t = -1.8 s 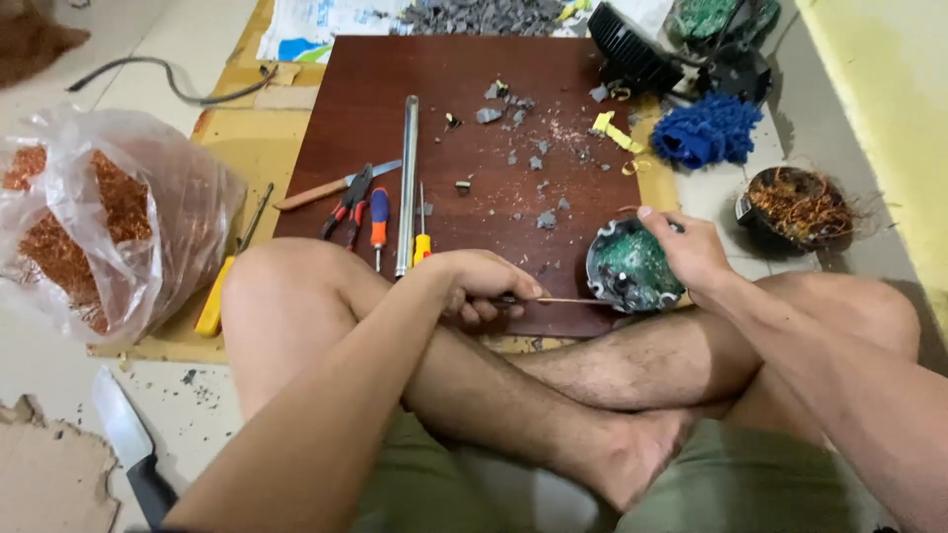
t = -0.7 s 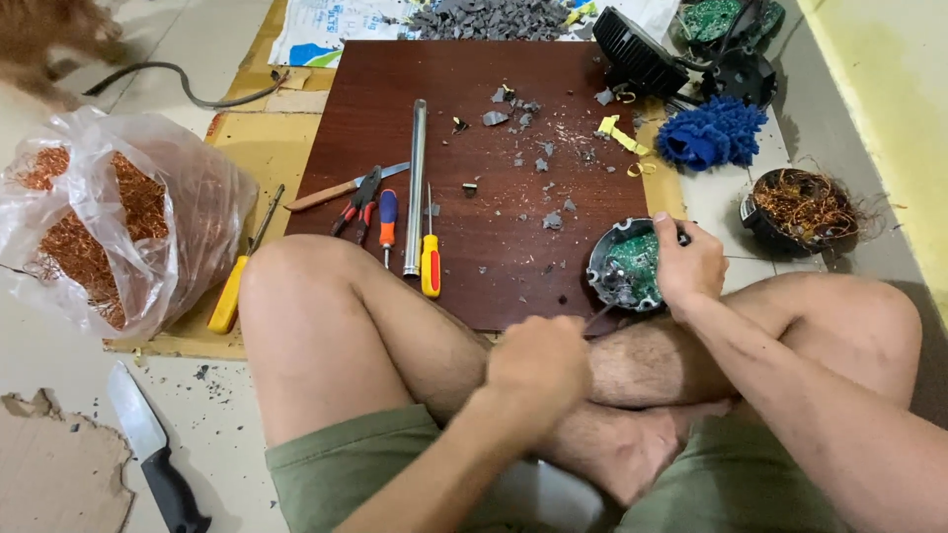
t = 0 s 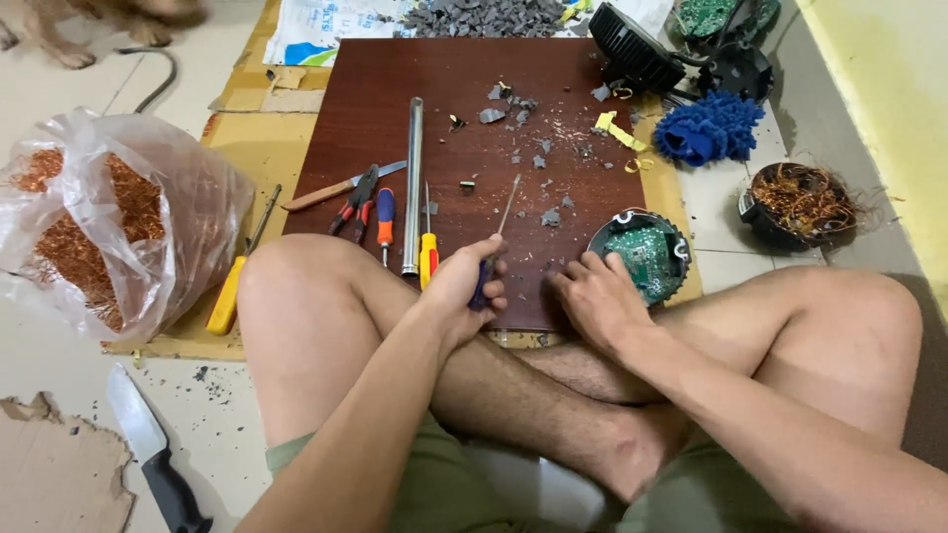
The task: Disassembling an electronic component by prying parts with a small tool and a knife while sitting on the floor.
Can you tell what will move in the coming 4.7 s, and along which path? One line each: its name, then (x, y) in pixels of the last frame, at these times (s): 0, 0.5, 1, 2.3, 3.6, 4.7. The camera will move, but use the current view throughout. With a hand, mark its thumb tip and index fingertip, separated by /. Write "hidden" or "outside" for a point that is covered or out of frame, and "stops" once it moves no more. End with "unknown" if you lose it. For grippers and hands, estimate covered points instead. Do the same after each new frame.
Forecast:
blue-handled long screwdriver: (498, 240) (502, 243) (505, 245) (552, 322) (477, 243) (489, 250)
left hand: (493, 237)/(504, 250) (506, 243)/(507, 257) (501, 249)/(511, 261) (546, 332)/(550, 334) (479, 256)/(477, 252) (476, 278)/(471, 267)
right hand: (560, 290)/(563, 288) (647, 202)/(650, 200) (729, 184)/(731, 182) (647, 218)/(652, 222) (683, 217)/(682, 234) (600, 253)/(592, 245)

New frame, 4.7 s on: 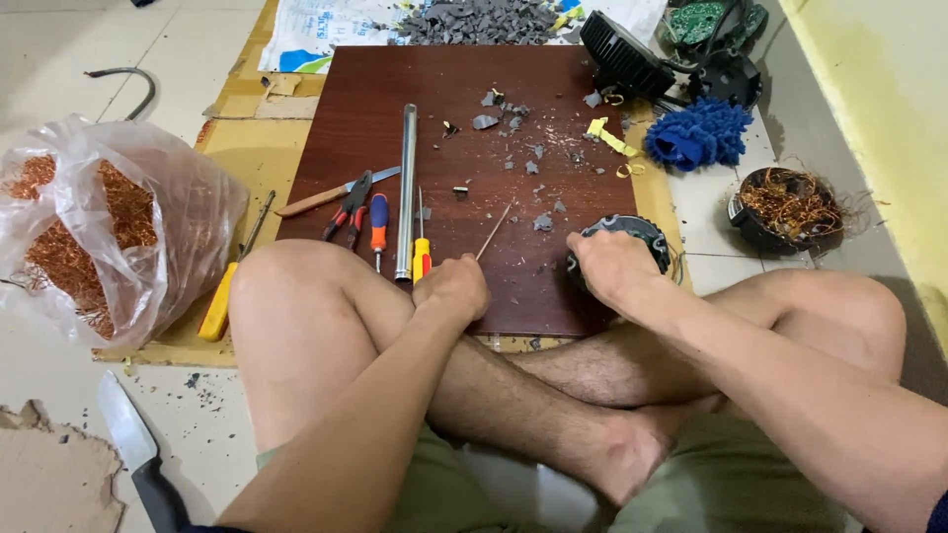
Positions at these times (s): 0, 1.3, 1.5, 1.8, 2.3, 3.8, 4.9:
left hand: (467, 282)/(463, 270) (556, 311)/(552, 290) (553, 317)/(551, 292) (547, 312)/(547, 291) (536, 297)/(540, 279) (537, 282)/(546, 286) (539, 283)/(544, 285)
right hand: (590, 255)/(582, 248) (564, 285)/(563, 295) (557, 296)/(555, 297) (561, 292)/(560, 297) (564, 288)/(565, 295) (557, 284)/(553, 279) (560, 288)/(553, 284)

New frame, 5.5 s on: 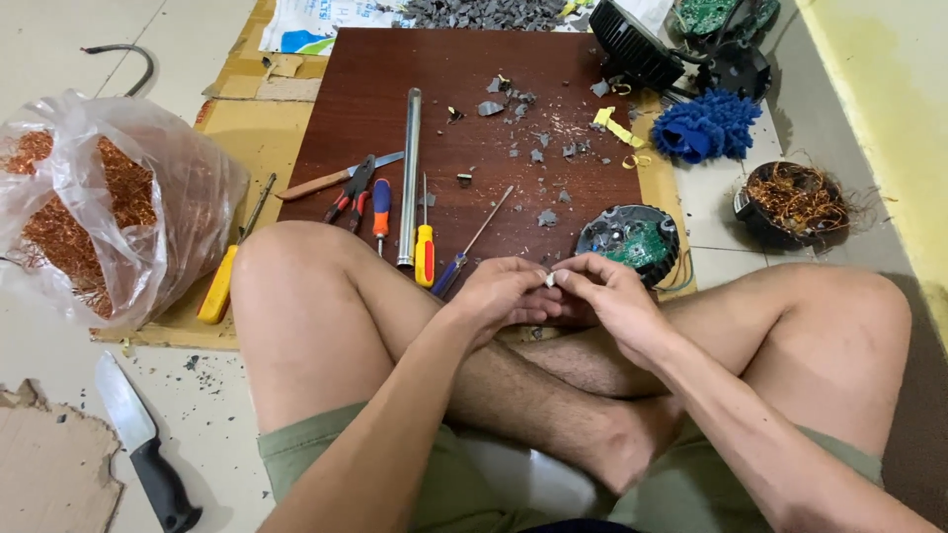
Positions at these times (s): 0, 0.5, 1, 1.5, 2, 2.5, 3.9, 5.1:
small white electronic component: (550, 278) (554, 285) (558, 291) (561, 282) (563, 285) (564, 282) (558, 297) (554, 294)
small wooden-handled knife: (339, 176) (339, 176) (354, 176) (336, 210) (517, 248) (513, 363) (551, 319) (553, 312)
red and black pliers: (353, 191) (353, 191) (357, 202) (367, 206) stops
left hand: (542, 273)/(544, 273) (487, 262)/(480, 259) (342, 202)/(335, 199) (345, 251)/(327, 241) (518, 239)/(515, 246) (524, 304)/(539, 320) (546, 314)/(547, 349) (552, 334)/(548, 345)
right hand: (559, 272)/(555, 266) (551, 282)/(545, 286) (559, 291)/(548, 283) (572, 282)/(559, 271) (568, 286)/(562, 270) (572, 282)/(558, 272) (557, 289)/(550, 284) (557, 287)/(554, 290)

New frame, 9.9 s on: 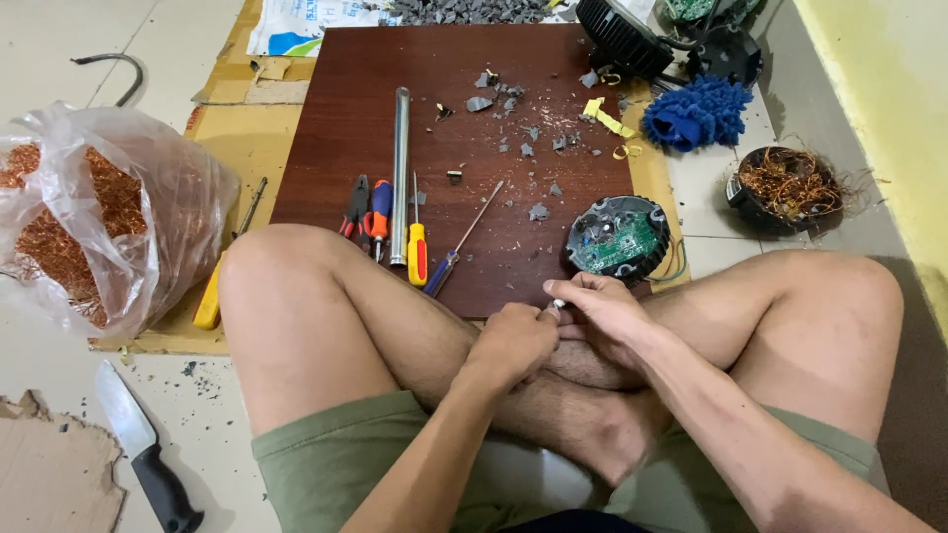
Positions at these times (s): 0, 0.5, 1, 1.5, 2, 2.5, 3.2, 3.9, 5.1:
small wooden-handled knife: (550, 314) (547, 311) (497, 379) (448, 444) (441, 440) (434, 436) (499, 374) (547, 303) hidden
left hand: (552, 326)/(552, 353) (546, 321)/(552, 351) (549, 324)/(540, 336) (545, 331)/(532, 350) (561, 330)/(535, 346) (533, 331)/(530, 349) (541, 308)/(546, 322) (544, 308)/(553, 324) (551, 323)/(543, 332)
right hand: (542, 286)/(562, 299) (544, 282)/(562, 297) (544, 284)/(568, 299) (544, 294)/(562, 309) (548, 294)/(558, 307) (547, 298)/(556, 311) (582, 271)/(560, 283) (562, 276)/(548, 270) (549, 290)/(547, 291)

